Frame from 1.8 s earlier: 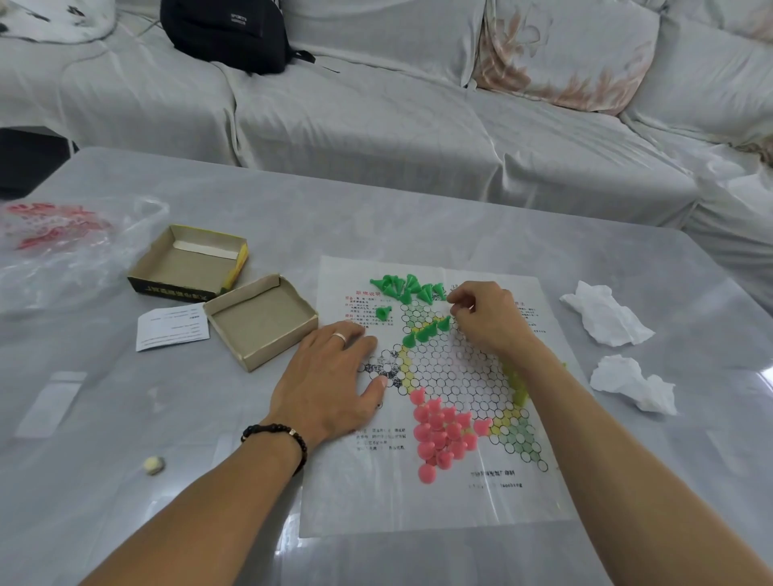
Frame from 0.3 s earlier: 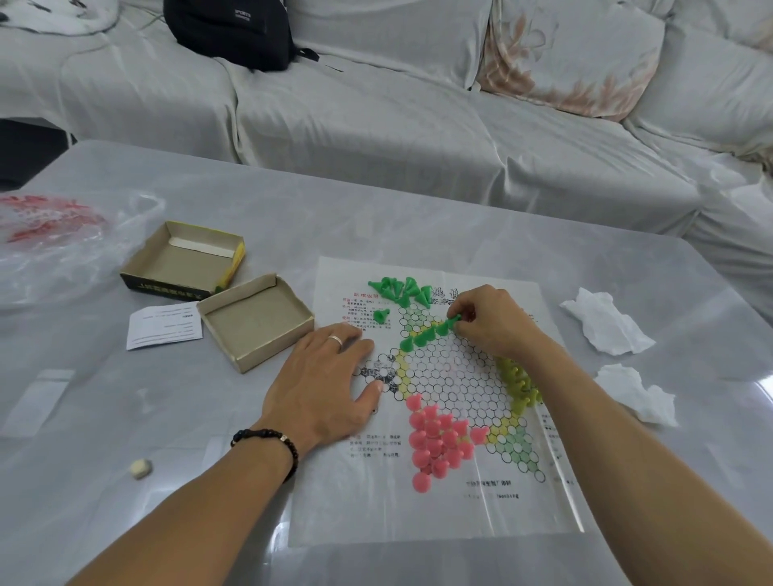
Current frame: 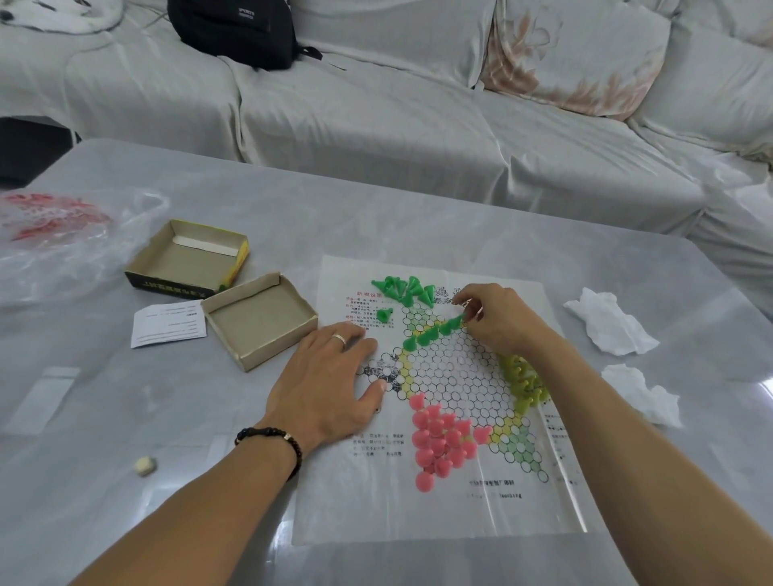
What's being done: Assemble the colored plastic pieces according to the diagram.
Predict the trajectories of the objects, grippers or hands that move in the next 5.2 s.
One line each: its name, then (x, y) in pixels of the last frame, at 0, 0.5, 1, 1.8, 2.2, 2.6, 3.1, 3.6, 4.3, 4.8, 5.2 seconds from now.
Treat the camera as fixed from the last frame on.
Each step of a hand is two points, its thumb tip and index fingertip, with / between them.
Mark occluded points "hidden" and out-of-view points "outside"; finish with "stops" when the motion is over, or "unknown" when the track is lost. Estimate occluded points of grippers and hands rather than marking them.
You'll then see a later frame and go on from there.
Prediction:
green plastic cone piece: (384, 315) (382, 314) (396, 297) (407, 330) stops
green plastic cone piece: hidden hidden hidden hidden (424, 297) (410, 299) (423, 323) stops
green plastic cone piece: hidden hidden hidden hidden hidden hidden hidden (415, 289) (419, 291) (437, 300) (433, 316)
right hand: (474, 320)/(455, 304) (399, 307)/(379, 299) (405, 297)/(396, 291) (418, 319)/(408, 321) (437, 283)/(423, 273) (424, 292)/(408, 295) (430, 309)/(425, 314) (424, 309)/(418, 313) (424, 295)/(419, 287) (448, 296)/(436, 297) (444, 309)/(429, 305)

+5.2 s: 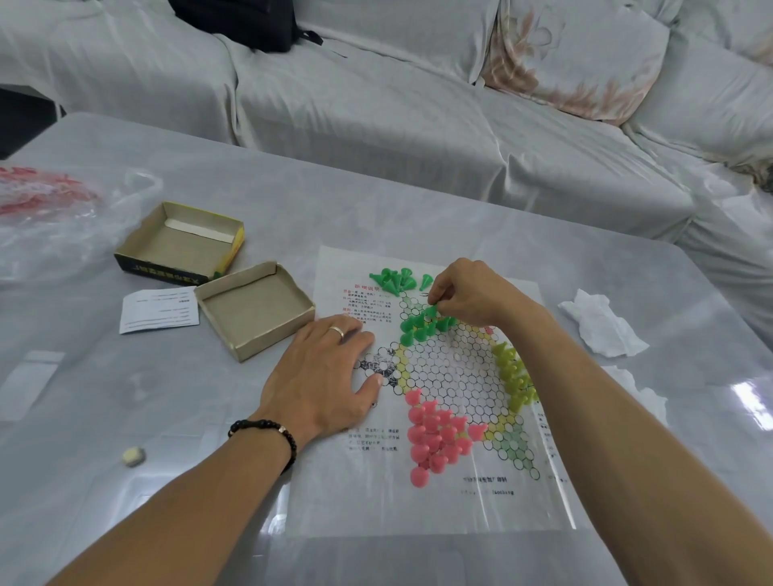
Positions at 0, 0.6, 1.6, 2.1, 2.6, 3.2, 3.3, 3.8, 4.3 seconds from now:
green plastic cone piece: (425, 282) (425, 282) (432, 296) (441, 308) stops
green plastic cone piece: hidden hidden hidden hidden hidden (410, 283) (410, 283) (431, 272) (427, 290)
right hand: (442, 305)/(427, 301) (450, 276)/(430, 270) (437, 287)/(432, 280) (449, 297)/(437, 296) (446, 305)/(436, 301) (435, 275)/(425, 267) (424, 278)/(409, 268) (435, 274)/(420, 267) (437, 279)/(429, 282)

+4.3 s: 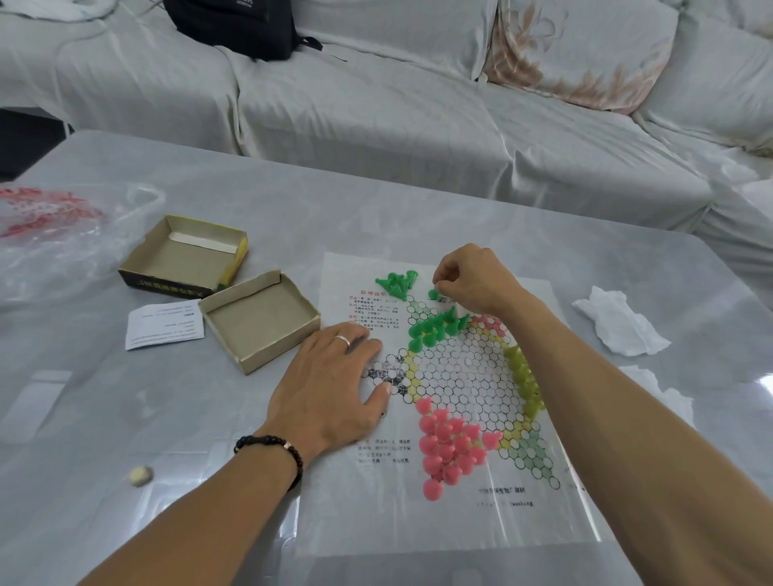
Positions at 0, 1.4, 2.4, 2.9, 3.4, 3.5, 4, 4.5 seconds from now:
green plastic cone piece: (403, 285) (404, 284) (429, 296) (425, 310) (425, 312) (425, 312) hidden hidden
green plastic cone piece: hidden hidden (397, 293) (397, 293) (397, 293) (397, 293) (405, 276) (416, 292)
right hand: (445, 282)/(436, 285) (404, 281)/(405, 281) (438, 281)/(424, 281) (440, 293)/(426, 298) (431, 273)/(416, 274) (414, 278)/(406, 274) (404, 274)/(403, 269) (427, 283)/(417, 282)

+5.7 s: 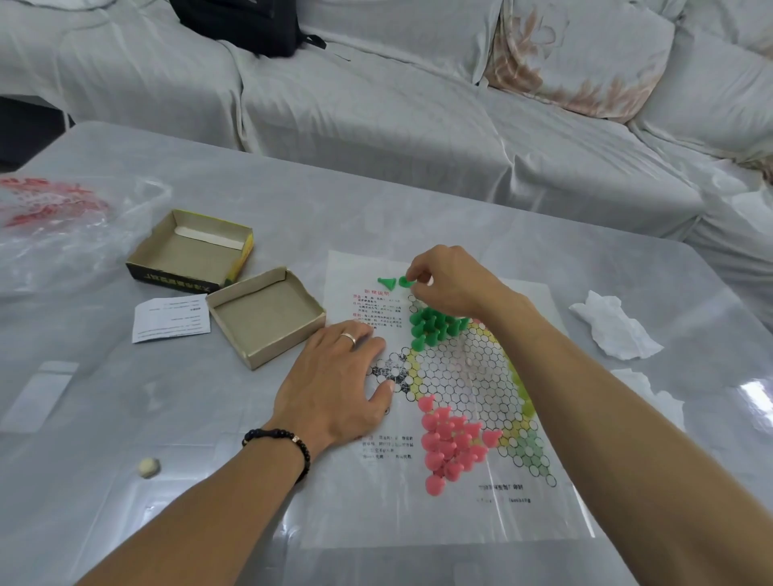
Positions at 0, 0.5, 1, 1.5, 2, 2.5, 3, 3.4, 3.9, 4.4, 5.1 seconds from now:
green plastic cone piece: (388, 283) (381, 276) (436, 281) (426, 298) (426, 302) (425, 303) (425, 303) (425, 303) hidden hidden hidden
green plastic cone piece: (405, 282) (405, 282) (405, 282) (405, 282) (405, 282) (408, 279) (412, 275) (413, 290) (415, 307) stops
right hand: (419, 283)/(406, 275) (394, 278)/(380, 275) (440, 269)/(434, 270) (436, 286)/(428, 291) (437, 283)/(428, 291) (397, 274)/(402, 265) (412, 264)/(410, 271) (427, 276)/(411, 279) (420, 295)/(416, 297) (421, 277)/(397, 273) (425, 273)/(418, 269)

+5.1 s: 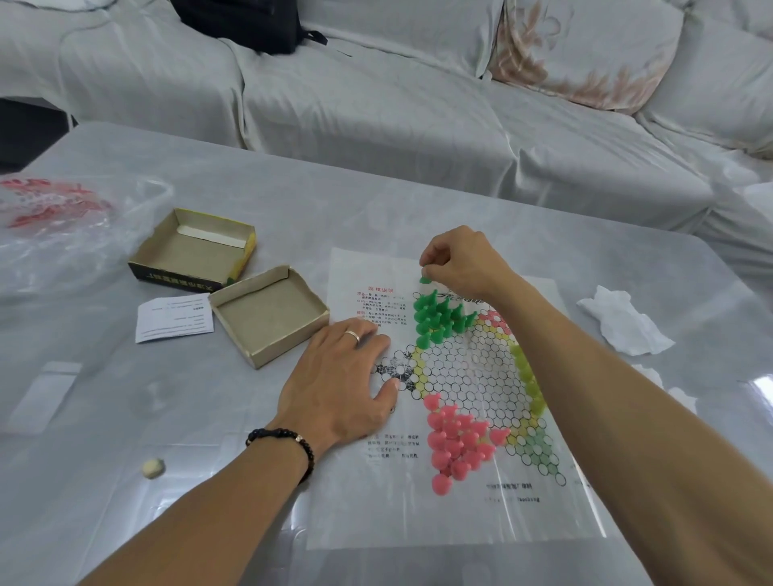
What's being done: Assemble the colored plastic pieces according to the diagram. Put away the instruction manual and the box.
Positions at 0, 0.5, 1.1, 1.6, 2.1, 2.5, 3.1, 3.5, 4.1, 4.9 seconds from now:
green plastic cone piece: (425, 279) (418, 293) (417, 295) hidden hidden hidden hidden hidden hidden hidden
plain cardboard box tray: (268, 315) (268, 315) (268, 315) (268, 315) (268, 315) (268, 315) (268, 315) (220, 333) (132, 400) (132, 400)
folded white instruction manual: (174, 317) (174, 317) (174, 317) (174, 317) (174, 317) (174, 317) (151, 323) (212, 290) (258, 320) (193, 361)
small cream die: (152, 468) (152, 468) (152, 468) (152, 468) (152, 468) (152, 468) (142, 449) (150, 390) (219, 336) (173, 392)
left hand: (398, 377)/(389, 345) (398, 377)/(388, 344) (379, 380)/(388, 336) (374, 376)/(378, 347) (150, 488)/(137, 416) (122, 476)/(137, 437) (142, 455)/(154, 445) (149, 392)/(160, 383) (218, 338)/(227, 328) (144, 279)/(166, 250)
right hand: (430, 269)/(422, 265) (425, 283)/(419, 283) (427, 268)/(422, 273) (423, 310)/(414, 312) (225, 403)/(221, 372) (186, 370)/(181, 319) (172, 326)/(174, 311) (239, 284)/(237, 275) (279, 301)/(280, 313) (198, 279)/(210, 268)

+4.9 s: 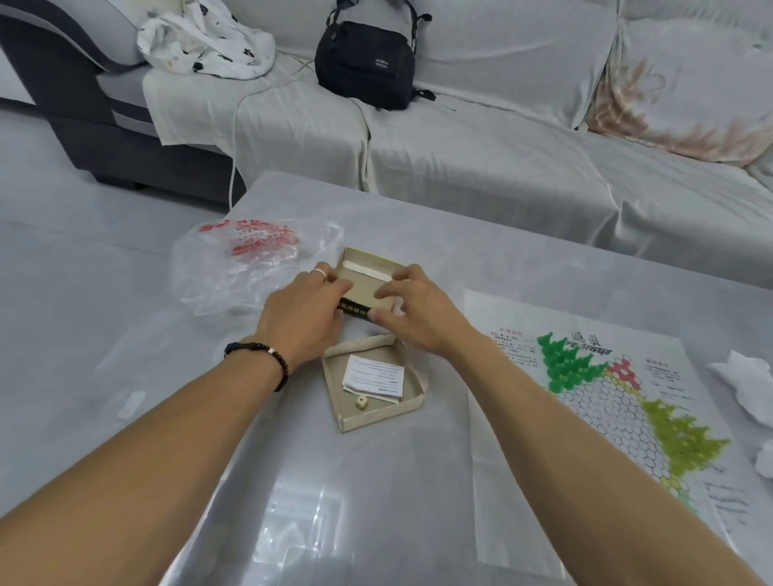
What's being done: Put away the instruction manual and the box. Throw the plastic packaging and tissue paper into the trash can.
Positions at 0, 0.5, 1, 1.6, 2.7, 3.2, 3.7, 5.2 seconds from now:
yellow-green printed box lid: (368, 286) (425, 293) (385, 355) (375, 376) (389, 389) (199, 376) (173, 347) (180, 348)
clear plastic bag with red print: (250, 262) (250, 262) (250, 262) (250, 262) (250, 262) (250, 262) (250, 262) (395, 355)
left hand: (335, 305)/(349, 283) (405, 302)/(398, 277) (369, 335)/(352, 336) (353, 347)/(337, 357) (390, 418)/(376, 351) (185, 407)/(196, 346) (173, 371)/(174, 315) (412, 345)/(386, 303)
right hand: (374, 309)/(377, 299) (462, 267)/(461, 278) (408, 323)/(403, 342) (392, 334)/(408, 360) (407, 386)/(423, 344) (228, 372)/(266, 328) (221, 334)/(263, 306) (409, 358)/(412, 341)

